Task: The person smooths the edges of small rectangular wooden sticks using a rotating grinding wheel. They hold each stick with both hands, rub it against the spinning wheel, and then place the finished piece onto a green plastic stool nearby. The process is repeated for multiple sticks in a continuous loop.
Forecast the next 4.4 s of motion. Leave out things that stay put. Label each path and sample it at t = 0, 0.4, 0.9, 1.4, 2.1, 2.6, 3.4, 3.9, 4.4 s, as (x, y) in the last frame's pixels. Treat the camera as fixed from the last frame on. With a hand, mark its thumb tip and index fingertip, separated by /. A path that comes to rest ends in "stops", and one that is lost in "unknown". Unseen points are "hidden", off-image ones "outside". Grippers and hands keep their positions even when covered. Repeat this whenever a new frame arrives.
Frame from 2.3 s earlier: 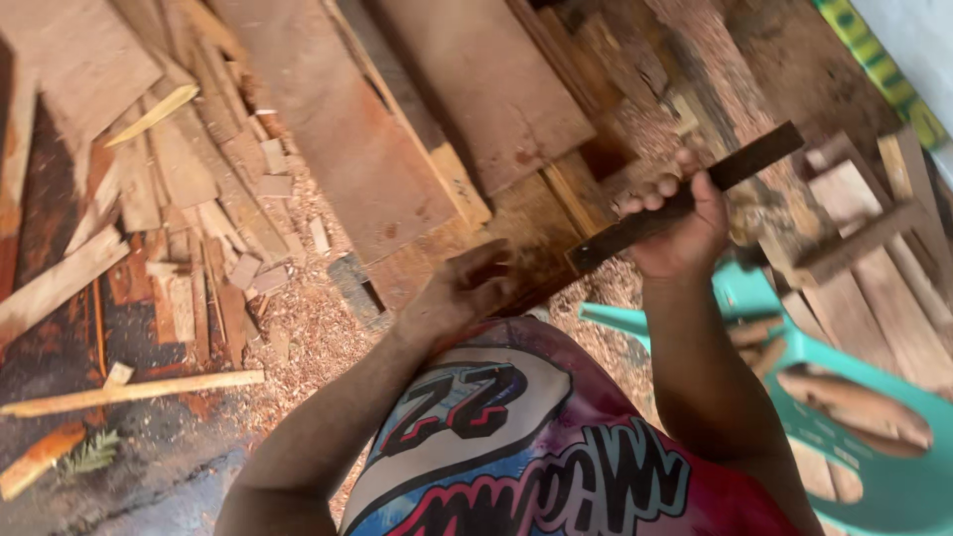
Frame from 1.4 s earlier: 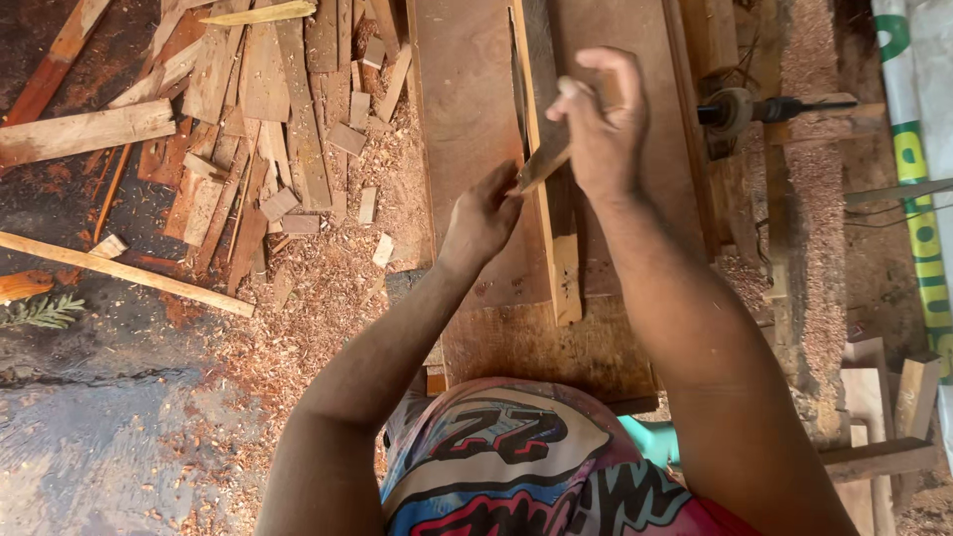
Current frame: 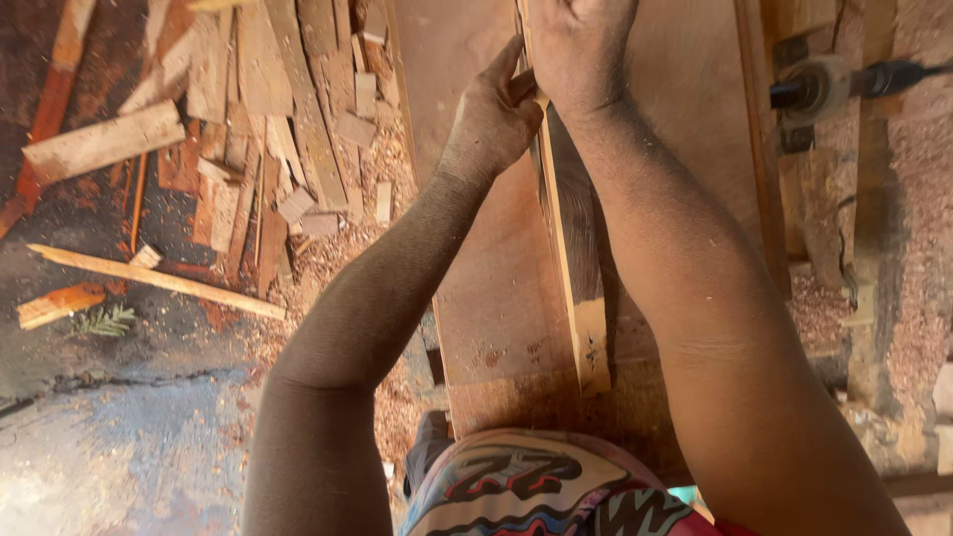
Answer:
dark wooden stick: (548, 45) (582, 120) (782, 489) (745, 470) hidden hidden hidden hidden hidden
light wooden stick: hidden hidden hidden outside (844, 480) (709, 442) (545, 357) (537, 143) (542, 59)
left hand: (525, 113)/(513, 36) (564, 199)/(543, 120) (530, 404)/(533, 354) (552, 423)/(548, 367) (552, 409)/(556, 364) (568, 435)/(578, 401) (423, 378)/(417, 343) (492, 210)/(494, 155) (504, 170)/(492, 105)
right hand: outside (575, 89)/(587, 85) (886, 510)/(906, 504) (813, 503)/(816, 503) (865, 458)/(856, 444) (786, 419)/(738, 388) (676, 310)/(660, 276) (498, 115)/(509, 99) (512, 42)/(517, 37)

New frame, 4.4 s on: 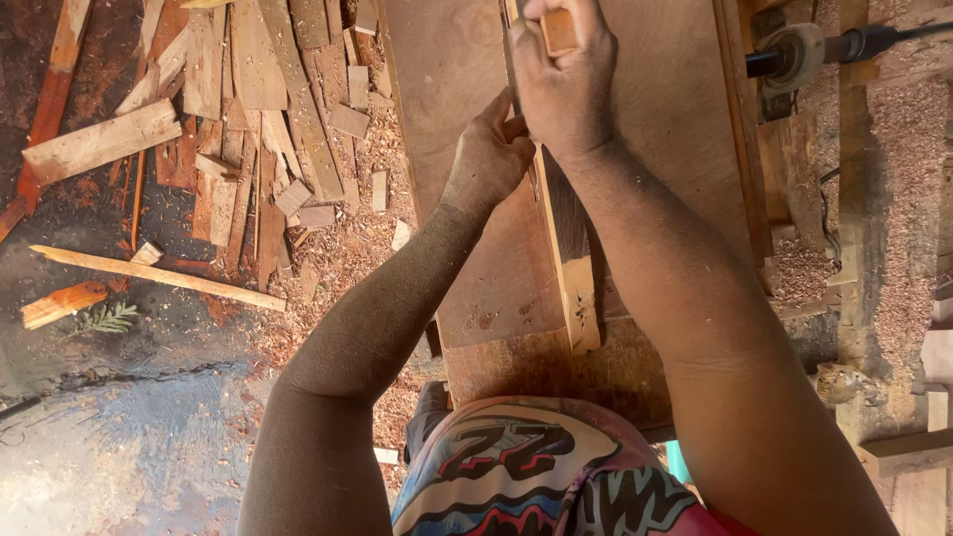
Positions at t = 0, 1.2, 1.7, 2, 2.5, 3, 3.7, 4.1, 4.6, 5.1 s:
light wooden stick: (554, 42) outside (625, 292) (852, 523) (770, 472) hidden hidden hidden hidden hidden
light wooden stick with dark mark: hidden hidden hidden outside outside outside (756, 508) (613, 451) (523, 327) (535, 265)
left hand: (516, 155)/(504, 90) (532, 55)/(497, 3) (576, 330)/(561, 268) (534, 402)/(533, 347) (563, 409)/(563, 355) (550, 407)/(546, 355) (587, 432)/(596, 379) (514, 392)/(524, 344) (467, 345)/(483, 321) (480, 340)/(473, 294)
right hand: (527, 21)/(533, 15) outside (664, 278)/(681, 259) outside outside outside (800, 441)/(788, 372) (752, 364)/(711, 311) (634, 199)/(625, 192) (557, 173)/(569, 141)

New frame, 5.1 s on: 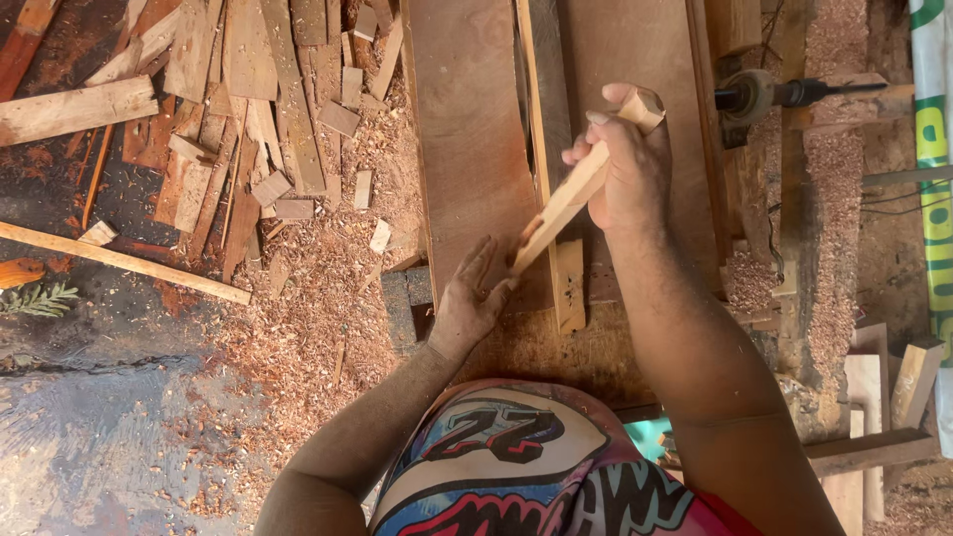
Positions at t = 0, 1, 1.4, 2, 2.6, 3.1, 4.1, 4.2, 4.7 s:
light wooden stick with dark mark: (581, 182) (586, 45) (566, 51) outside (754, 275) (828, 522) hidden hidden hidden
reddish wooden stick: hidden hidden hidden hidden hidden outside (873, 406) (865, 385) (743, 337)
left hand: (510, 279)/(505, 239) (542, 131)/(536, 81) (541, 100)/(536, 48) (560, 59)/(530, 12) (640, 328)/(645, 268) (624, 392)/(641, 344) (602, 382)/(603, 335) (619, 384)/(621, 335) (592, 357)/(605, 333)
right hand: (599, 113)/(609, 90) (571, 15)/(577, 14) outside/(576, 24) outside (770, 234)/(778, 210) (690, 447)/(679, 446) (853, 385)/(838, 369) (846, 361)/(821, 336) (735, 326)/(694, 285)

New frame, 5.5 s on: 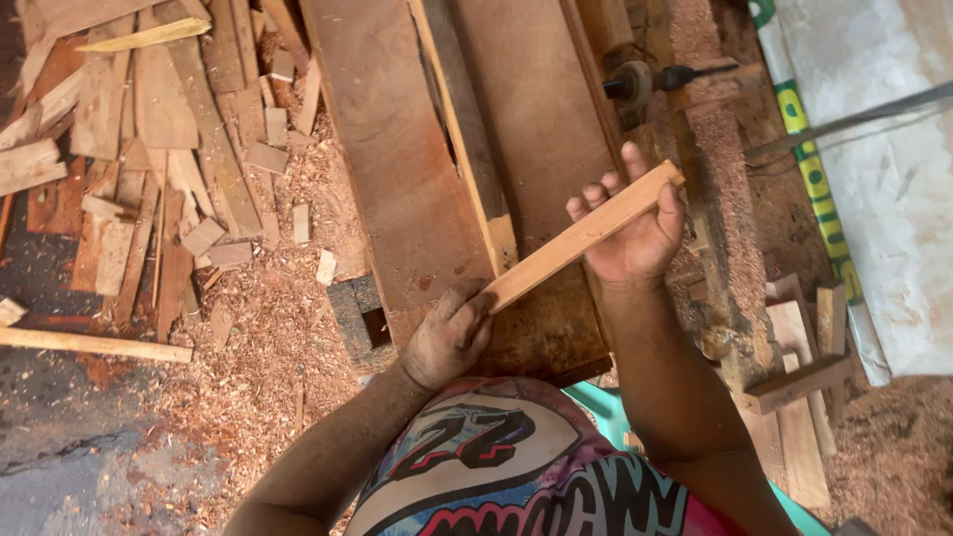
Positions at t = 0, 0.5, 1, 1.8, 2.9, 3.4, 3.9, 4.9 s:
reddish wooden stick: (582, 235) (482, 126) (485, 60) (491, 93) (482, 47) (475, 25) (464, 12) (668, 366)
left hand: (488, 318)/(493, 292) (450, 198)/(443, 162) (460, 155)/(449, 107) (484, 163)/(488, 124) (457, 138)/(442, 92) (449, 114)/(439, 58) (453, 78)/(431, 24) (585, 342)/(593, 304)
right hand: (668, 184)/(633, 147) (467, 96)/(466, 66) (463, 64)/(463, 46) (479, 78)/(464, 29) (455, 45)/(462, 40) (451, 3)/(456, 26) outside/(453, 14) (661, 358)/(661, 354)

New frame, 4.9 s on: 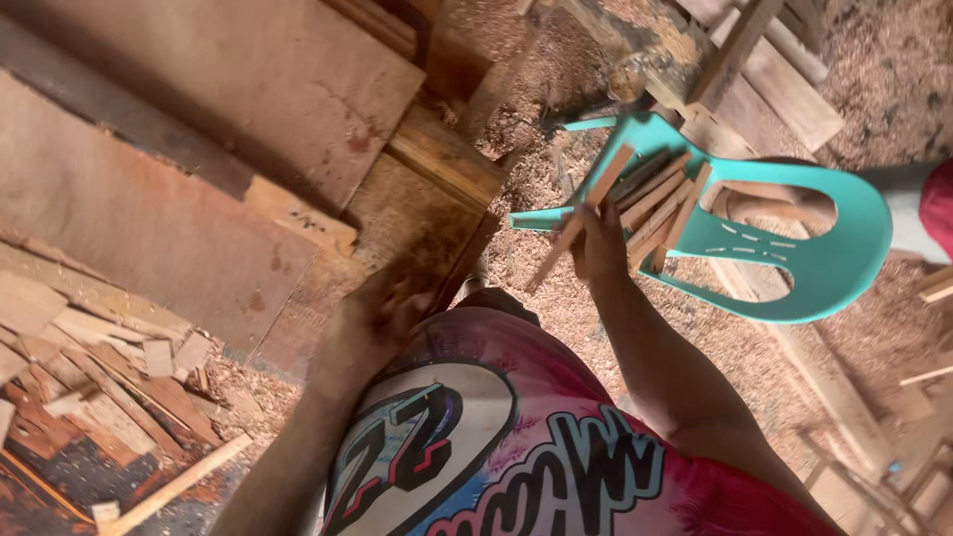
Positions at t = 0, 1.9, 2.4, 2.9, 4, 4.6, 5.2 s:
orange wooden stick with dark end: hidden hidden hidden (429, 252) (139, 215) (46, 90) (27, 146)
left hand: (418, 299)/(408, 250) (334, 414)/(306, 381) (349, 389)/(323, 354) (389, 359)/(380, 304) (217, 285)/(187, 255) (168, 195)/(126, 153) (132, 198)/(78, 170)

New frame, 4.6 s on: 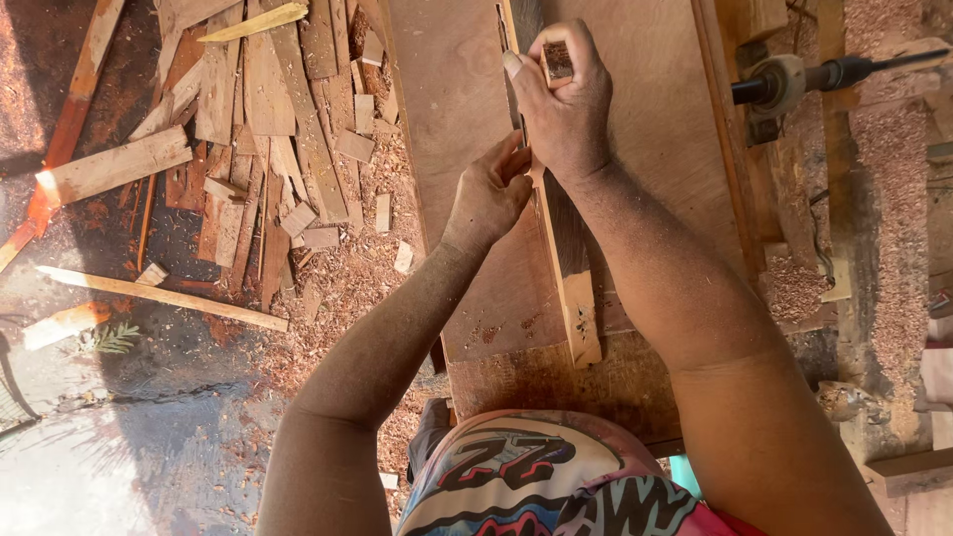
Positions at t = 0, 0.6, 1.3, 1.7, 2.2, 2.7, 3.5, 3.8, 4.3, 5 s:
orange wooden stick with dark end: (551, 82) (549, 133) (533, 102) (553, 85) (552, 72) (549, 43) (565, 62) (662, 335) (737, 469) (756, 472)
left hand: (518, 183)/(514, 131) (531, 188)/(524, 147) (513, 187)/(511, 151) (514, 181)/(512, 129) (513, 161)/(499, 104) (510, 140)/(498, 79) (529, 148)/(519, 81) (604, 375)/(601, 313) (605, 442)/(613, 390) (567, 419)/(568, 374)
right hand: (515, 55)/(535, 58) (551, 90)/(566, 19) (498, 85)/(512, 63) (514, 58)/(534, 59) (516, 41)/(531, 43) (518, 14)/(528, 15) (541, 43)/(552, 41) (704, 289)/(722, 258) (719, 463)/(718, 462) outside

